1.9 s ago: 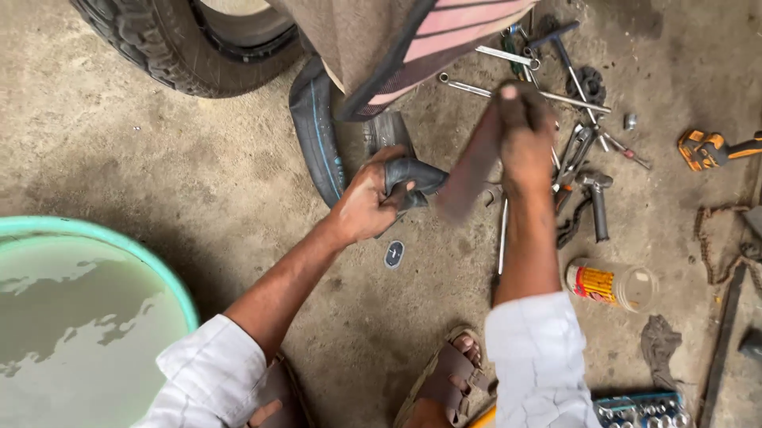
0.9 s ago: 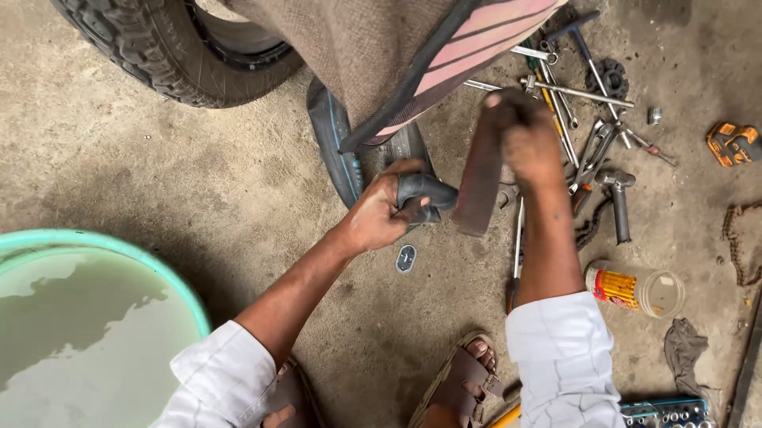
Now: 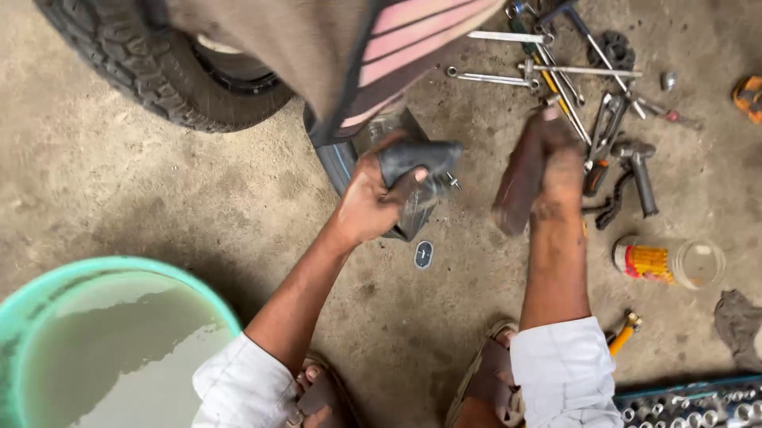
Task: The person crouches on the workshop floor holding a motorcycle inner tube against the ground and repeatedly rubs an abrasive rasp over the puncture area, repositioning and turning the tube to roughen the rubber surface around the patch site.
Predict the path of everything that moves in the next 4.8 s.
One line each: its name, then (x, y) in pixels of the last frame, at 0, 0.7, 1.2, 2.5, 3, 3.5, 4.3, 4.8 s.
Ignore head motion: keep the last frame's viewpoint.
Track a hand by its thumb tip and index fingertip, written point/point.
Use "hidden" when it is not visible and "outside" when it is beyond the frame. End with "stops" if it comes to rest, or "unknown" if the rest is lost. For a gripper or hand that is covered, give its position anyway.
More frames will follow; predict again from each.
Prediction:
black rubber inner tube with blue stripe: (402, 155) (389, 197) (385, 206) (389, 169) (413, 185) (409, 180) (423, 165) (403, 166)
flat reddish-brown abrasive rasp: (524, 172) (491, 230) (473, 262) (473, 262) (473, 262) (473, 262) (473, 262) (458, 247)
left hand: (425, 184)/(430, 161) (398, 240)/(390, 271) (407, 259)/(405, 255) (406, 188)/(392, 180) (422, 255)/(407, 208) (385, 233)/(373, 210) (438, 217)/(447, 191) (424, 194)/(423, 186)
right hand: (542, 119)/(528, 121) (435, 212)/(409, 223) (417, 220)/(399, 223) (389, 247)/(389, 238) (419, 228)/(412, 231) (443, 227)/(437, 234) (426, 210)/(416, 208) (459, 244)/(473, 236)

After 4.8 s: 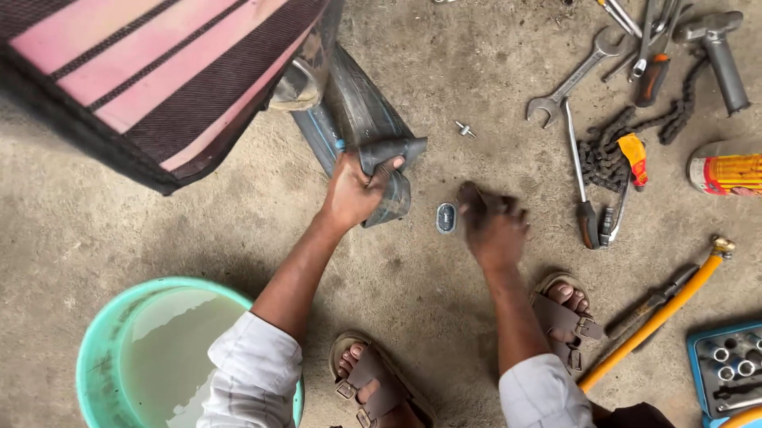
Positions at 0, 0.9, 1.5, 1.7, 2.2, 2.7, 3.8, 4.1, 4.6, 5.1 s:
black rubber inner tube with blue stripe: (371, 133) (372, 125) (367, 119) (366, 108) (365, 110) (367, 108) (379, 127) (367, 120) (373, 137) (417, 149)
flat reddish-brown abrasive rasp: (474, 204) (430, 139) (442, 111) (427, 154) (411, 148) (422, 151) (428, 122) (438, 104) (479, 88) (525, 205)
left hand: (402, 162)/(401, 151) (379, 170)/(402, 159) (377, 169)/(407, 146) (379, 161)/(407, 149) (390, 149)/(405, 138) (392, 151)/(414, 140) (401, 145)/(390, 156) (395, 148)/(409, 140) (388, 173)/(423, 142) (390, 212)/(383, 213)
right hand: (477, 199)/(493, 188) (431, 77)/(425, 55) (453, 52)/(439, 38) (446, 54)/(437, 39) (448, 68)/(435, 42) (452, 38)/(440, 31) (440, 46)/(437, 34) (461, 21)/(457, 28) (512, 9)/(508, 4) (488, 143)/(480, 170)

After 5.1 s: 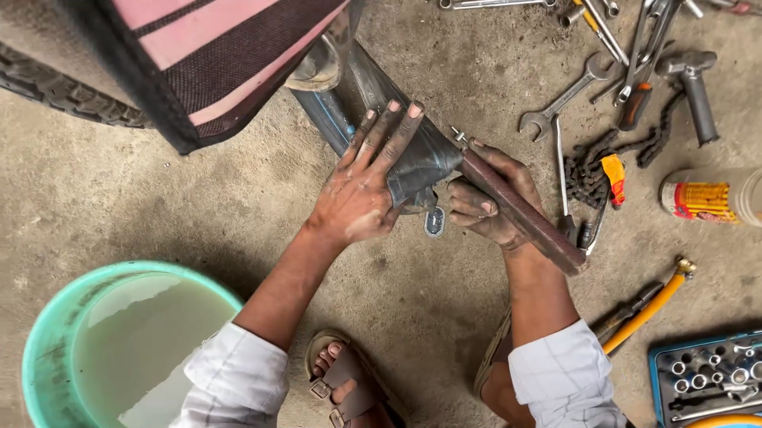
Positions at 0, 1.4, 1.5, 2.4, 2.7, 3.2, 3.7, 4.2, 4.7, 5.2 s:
black rubber inner tube with blue stripe: (417, 149) (366, 121) (365, 118) (367, 118) (366, 121) (366, 128) (361, 126) (362, 134) (361, 123) (358, 126)
flat reddish-brown abrasive rasp: (519, 207) (434, 129) (437, 156) (470, 189) (470, 200) (518, 191) (442, 151) (462, 205) (467, 206) (453, 173)
left hand: (387, 208)/(380, 209) (399, 158)/(409, 146) (403, 158)/(409, 148) (390, 185)/(399, 170) (393, 174)/(405, 168) (393, 189)/(406, 173) (383, 186)/(386, 189) (381, 198)/(378, 197) (381, 193)/(389, 188) (384, 201)/(388, 193)
right hand: (486, 147)/(478, 172) (445, 73)/(437, 69) (462, 66)/(453, 64) (418, 70)/(414, 74) (427, 72)/(422, 81) (476, 71)/(475, 84) (424, 86)/(416, 86) (420, 126)/(412, 122) (419, 94)/(412, 103) (420, 83)/(417, 88)

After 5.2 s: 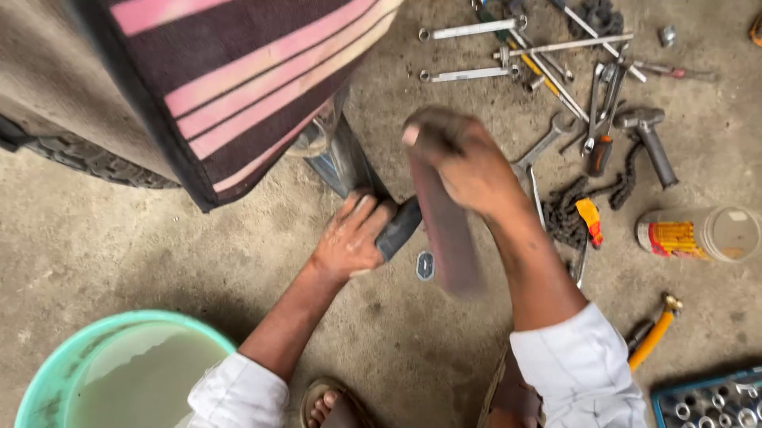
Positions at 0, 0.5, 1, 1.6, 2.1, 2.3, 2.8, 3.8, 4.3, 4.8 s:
black rubber inner tube with blue stripe: (357, 176) (367, 173) (364, 179) (367, 178) (371, 174) (368, 175) (374, 166) (372, 170) (374, 177) (366, 213)
flat reddish-brown abrasive rasp: (443, 216) (448, 191) (443, 191) (439, 173) (447, 204) (461, 263) (465, 263) (435, 218) (423, 179) (487, 234)
left hand: (381, 244)/(385, 236) (382, 237)/(393, 227) (384, 241)/(395, 229) (404, 230)/(421, 216) (392, 240)/(400, 233) (393, 239)/(397, 228) (409, 243)/(421, 220) (404, 239)/(405, 238) (400, 238)/(397, 249) (391, 245)/(384, 231)
right hand: (410, 140)/(408, 144) (418, 141)/(412, 128) (410, 132)/(411, 137) (415, 107)/(420, 123) (422, 149)/(419, 145) (435, 136)/(432, 126) (444, 152)/(423, 149) (397, 146)/(389, 145) (405, 127)/(389, 131) (488, 195)/(479, 187)

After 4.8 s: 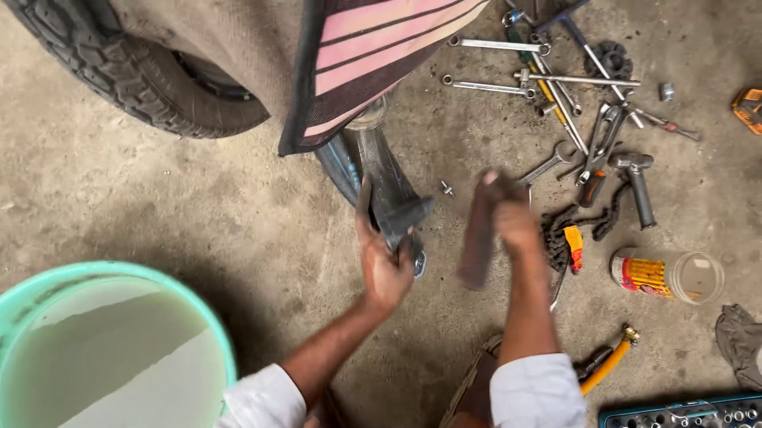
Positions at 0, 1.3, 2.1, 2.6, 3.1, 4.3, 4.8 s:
black rubber inner tube with blue stripe: (388, 190) (414, 199) (412, 164) (401, 188) (403, 195) (416, 178) (416, 173)
flat reddish-brown abrasive rasp: (481, 232) (470, 287) (464, 267) (472, 224) (467, 254) (476, 218) (487, 261)
left hand: (406, 227)/(407, 210) (426, 267)/(407, 218) (424, 206)/(441, 187) (419, 223)/(405, 199) (419, 249)/(429, 226) (398, 250)/(400, 239) (410, 248)/(429, 237)
right hand: (488, 194)/(480, 186) (429, 248)/(426, 231) (452, 223)/(451, 212) (487, 219)/(486, 215) (467, 192)/(452, 189) (480, 145)/(463, 141) (475, 155)/(457, 153)

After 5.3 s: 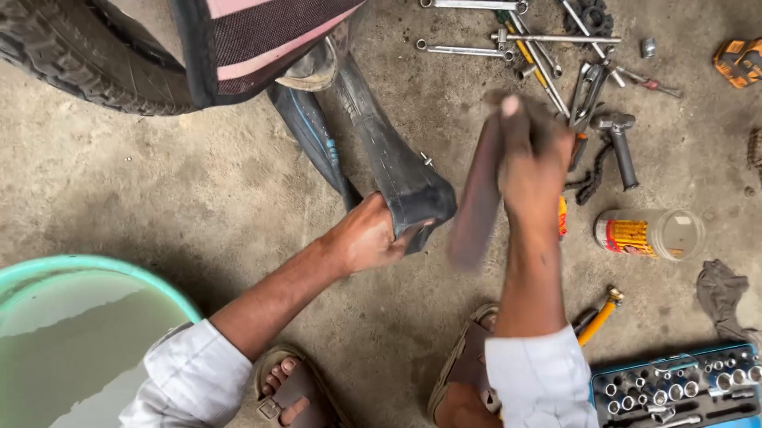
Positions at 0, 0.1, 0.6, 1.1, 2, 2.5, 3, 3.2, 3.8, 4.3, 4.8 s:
black rubber inner tube with blue stripe: (399, 169) (397, 157) (395, 165) (406, 157) (389, 161) (381, 172) (390, 171) (390, 165) (386, 168) (390, 166) (392, 170)
flat reddish-brown abrasive rasp: (481, 190) (459, 242) (464, 172) (468, 171) (442, 227) (452, 170) (442, 205) (443, 216) (437, 230) (447, 201) (448, 182)
left hand: (403, 233)/(428, 214) (403, 232)/(423, 217) (413, 227)/(431, 218) (403, 227)/(411, 227) (408, 216)/(421, 202) (402, 221)/(421, 209) (402, 222)/(415, 199) (399, 224)/(411, 212) (397, 230)/(418, 215) (388, 233)/(409, 216) (393, 235)/(404, 223)
right hand: (500, 114)/(480, 116) (466, 138)/(447, 134) (502, 108)/(483, 110) (485, 92)/(476, 106) (427, 147)/(419, 158) (472, 108)/(457, 117) (430, 138)/(428, 134) (434, 133)/(427, 138) (430, 123)/(427, 135) (427, 116)/(429, 116) (446, 116)/(441, 124)

